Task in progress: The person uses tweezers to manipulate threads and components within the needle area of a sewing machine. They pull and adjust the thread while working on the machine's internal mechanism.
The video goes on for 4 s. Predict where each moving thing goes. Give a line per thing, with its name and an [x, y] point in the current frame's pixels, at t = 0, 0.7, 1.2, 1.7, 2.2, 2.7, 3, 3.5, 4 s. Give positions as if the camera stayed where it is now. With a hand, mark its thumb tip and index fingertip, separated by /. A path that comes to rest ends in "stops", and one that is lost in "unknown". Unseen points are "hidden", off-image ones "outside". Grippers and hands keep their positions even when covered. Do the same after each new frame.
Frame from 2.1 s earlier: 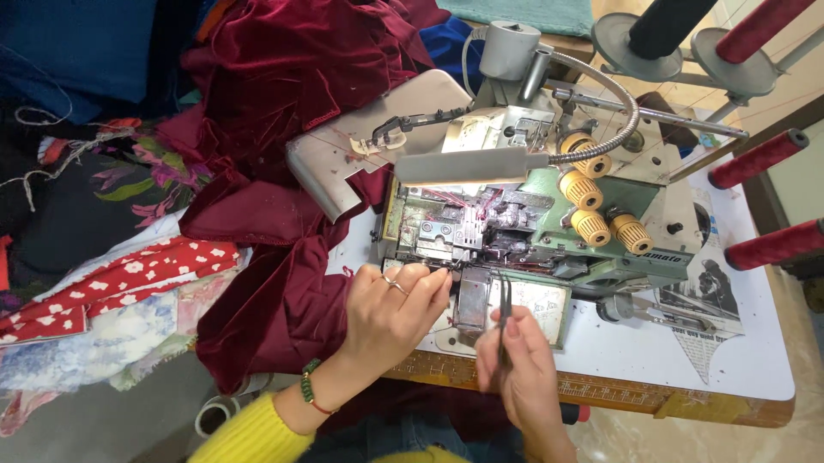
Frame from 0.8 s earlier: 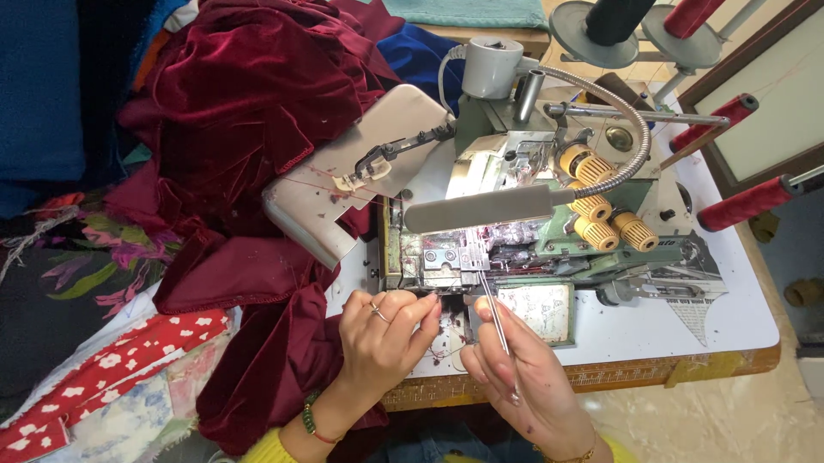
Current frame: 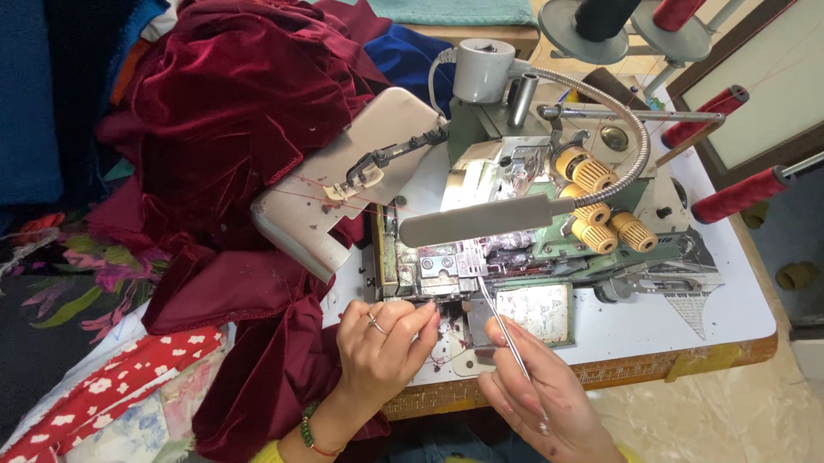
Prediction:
metal tweezers: [507, 338] [504, 340] [492, 338] [500, 363] [534, 286] [548, 295] [543, 289] [535, 276] [528, 270]
right hand: [507, 322]/[495, 345] [504, 321]/[483, 336] [488, 305]/[470, 323] [504, 357]/[495, 378] [543, 299]/[540, 300] [547, 300]/[551, 299] [542, 297]/[547, 293] [550, 277]/[552, 275] [565, 262]/[550, 271]

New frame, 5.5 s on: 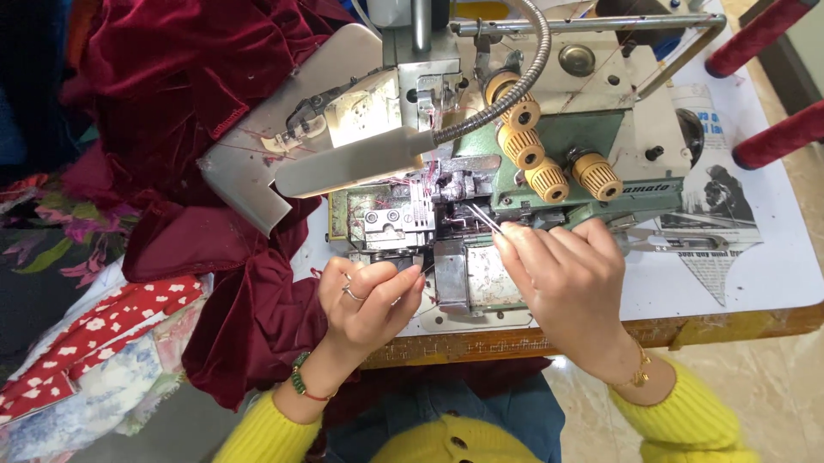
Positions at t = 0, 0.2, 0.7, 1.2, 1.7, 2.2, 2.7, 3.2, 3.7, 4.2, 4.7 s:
metal tweezers: [496, 229] [488, 225] [499, 268] [497, 280] [513, 232] [524, 247] [504, 232] [518, 236] hidden hidden hidden
gray gooseneck lamp: [348, 163] [348, 163] [348, 163] [348, 163] [348, 163] [473, 212] [472, 210] [471, 215] [469, 217] [473, 209] [473, 209]
thin red thread: [426, 270] [428, 269] [421, 268] [422, 266] [395, 279] [448, 279] [456, 276] [453, 278] [447, 278] [412, 277] [374, 273]
left hand: [418, 275]/[417, 270] [421, 273]/[419, 267] [413, 272]/[408, 268] [415, 271]/[410, 263] [361, 321]/[318, 288] [431, 278]/[438, 277] [437, 275]/[444, 274] [434, 279]/[443, 276] [430, 279]/[437, 275] [395, 276]/[402, 273] [355, 274]/[364, 271]
right hand: [504, 235]/[507, 234] [496, 234]/[506, 240] [504, 277]/[515, 270] [498, 301]/[510, 287] [515, 240]/[522, 237] [522, 249]/[528, 244] [504, 233]/[513, 236] [516, 241]/[545, 278] [525, 241]/[519, 280] [518, 228]/[556, 279] [530, 232]/[564, 282]

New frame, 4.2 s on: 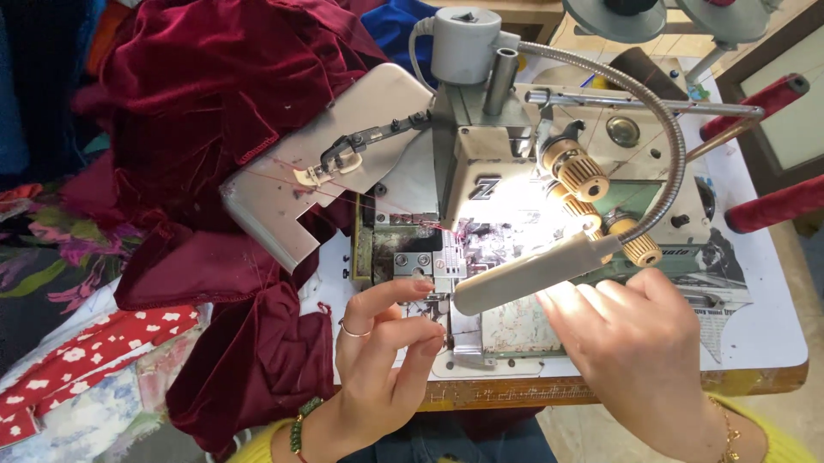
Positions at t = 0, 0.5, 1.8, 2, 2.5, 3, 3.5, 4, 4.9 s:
metal tweezers: hidden hidden [506, 310] [506, 311] [508, 313] [509, 315] [530, 343] [521, 316] [496, 349]
thin red thread: [449, 334] [408, 326] [384, 323] [383, 323] [383, 327] [386, 324] [399, 319] [413, 317] [414, 323]
left hand: [431, 333]/[438, 328] [388, 327]/[396, 323] [351, 327]/[362, 320] [351, 328]/[360, 322] [350, 330]/[359, 326] [354, 327]/[362, 323] [364, 329]/[371, 319] [386, 335]/[386, 320] [391, 339]/[392, 327]
right hand: [551, 287]/[590, 342] [559, 289]/[592, 343] [505, 310]/[516, 321] [497, 305]/[520, 336] [529, 311]/[517, 353] [510, 319]/[538, 367] [519, 344]/[534, 356] [516, 311]/[522, 321] [491, 360]/[496, 359]

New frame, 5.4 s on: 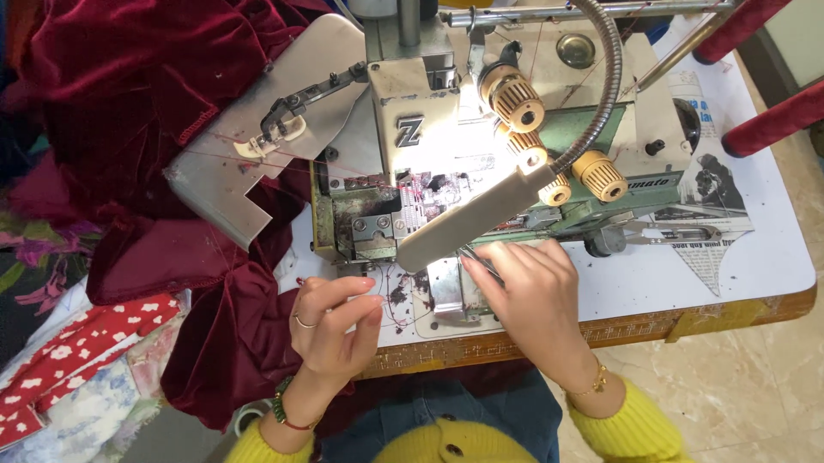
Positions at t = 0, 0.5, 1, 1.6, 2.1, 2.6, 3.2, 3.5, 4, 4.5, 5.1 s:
metal tweezers: [476, 260] [481, 249] [478, 247] [502, 257] [499, 254] [484, 299] [475, 302] [470, 304] [462, 307] [517, 271] [496, 263]
thin red thread: [388, 293] [405, 297] [408, 299] [403, 299] [399, 302] [395, 298] [392, 297] [392, 299] stops
left hand: [373, 311]/[373, 299] [394, 310]/[394, 298] [391, 309]/[394, 297] [387, 309]/[389, 296] [383, 313]/[386, 300] [374, 314]/[378, 296] [373, 312]/[377, 295] [373, 314]/[377, 297] [374, 311]/[378, 295] [375, 313]/[379, 295] [371, 316]/[375, 301]
right hand: [465, 261]/[478, 261] [486, 259]/[499, 270] [477, 243]/[489, 255] [494, 262]/[506, 258] [494, 256]/[500, 261] [489, 316]/[490, 303] [471, 251]/[507, 289] [476, 254]/[514, 287] [475, 316]/[468, 301] [516, 277]/[519, 276] [514, 279]/[539, 310]

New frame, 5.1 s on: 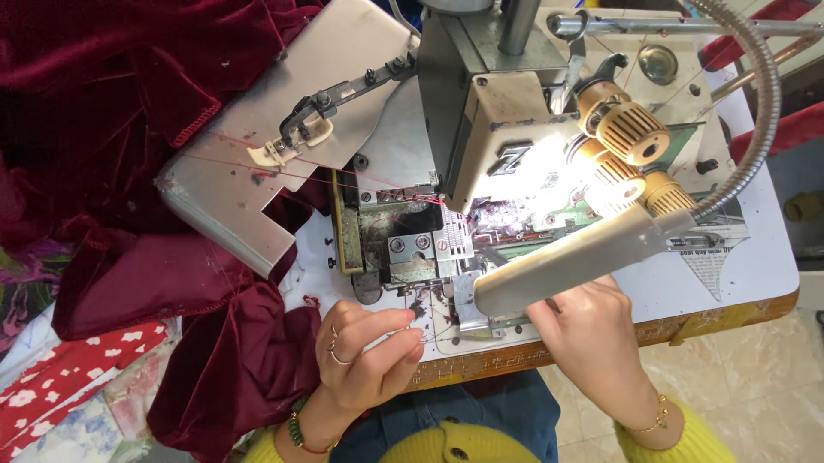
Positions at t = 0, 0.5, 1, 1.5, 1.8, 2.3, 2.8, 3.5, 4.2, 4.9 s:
metal tweezers: [521, 277] [514, 273] [507, 270] [500, 272] hidden hidden hidden [588, 293] [633, 294] [623, 290]
right hand: [540, 294]/[571, 327] [549, 296]/[568, 337] [544, 294]/[578, 322] [528, 292]/[558, 328] [516, 290]/[553, 328] [523, 285]/[559, 328] [531, 285]/[567, 332] [584, 299]/[584, 295] [615, 274]/[630, 304] [622, 286]/[632, 321]

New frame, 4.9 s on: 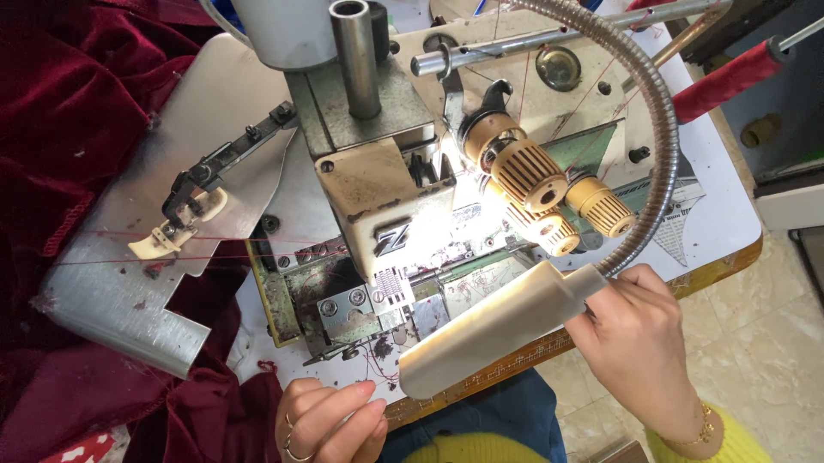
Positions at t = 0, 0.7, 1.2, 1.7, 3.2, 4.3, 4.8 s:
metal tweezers: [582, 293] [572, 291] [486, 363] [517, 312] [496, 303] [490, 298] [504, 312]
gray gooseneck lamp: [485, 332] [485, 332] [485, 332] [485, 332] [485, 332] [479, 334] [549, 357]
thin red thread: [391, 392] [397, 393] [403, 395] [393, 392] [394, 392] [452, 399] [492, 427]
left hand: [382, 424]/[377, 402] [381, 419]/[378, 397] [379, 415]/[377, 395] [373, 416]/[370, 395] [380, 411]/[379, 394] [448, 402]/[436, 401] [485, 425]/[486, 425]
right hand: [581, 286]/[597, 323] [557, 280]/[563, 297] [502, 365]/[500, 368] [517, 326]/[526, 310] [508, 310]/[516, 312] [496, 310]/[531, 332] [504, 322]/[529, 328]

